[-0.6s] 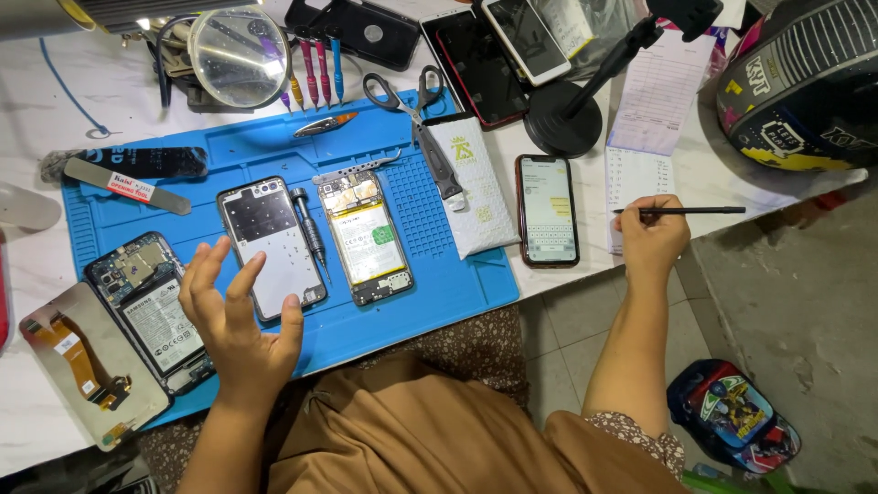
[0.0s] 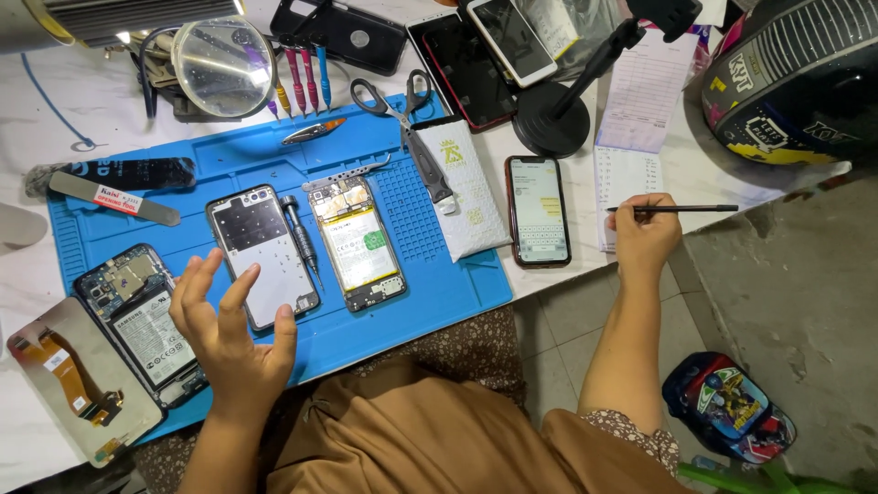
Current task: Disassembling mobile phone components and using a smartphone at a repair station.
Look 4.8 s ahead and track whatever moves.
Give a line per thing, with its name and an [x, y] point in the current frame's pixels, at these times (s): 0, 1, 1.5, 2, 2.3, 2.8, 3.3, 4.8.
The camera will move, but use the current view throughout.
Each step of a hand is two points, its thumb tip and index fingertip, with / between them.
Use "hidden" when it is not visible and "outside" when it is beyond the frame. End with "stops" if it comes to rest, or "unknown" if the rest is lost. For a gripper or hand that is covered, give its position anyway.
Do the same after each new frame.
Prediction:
black pen: [674, 209] [673, 209] [673, 209] [674, 209] [672, 207] [678, 207] [743, 222] [657, 202]
left hand: [278, 305]/[257, 272] [278, 303]/[257, 272] [277, 305]/[256, 274] [279, 305]/[259, 275] [278, 305]/[259, 275] [277, 305]/[258, 275] [279, 304]/[262, 273] outside
right hand: [627, 209]/[630, 207] [627, 209]/[629, 208] [627, 209]/[630, 208] [629, 209]/[633, 206] [627, 209]/[631, 207] [635, 209]/[640, 208] [696, 214]/[704, 211] [617, 227]/[636, 210]

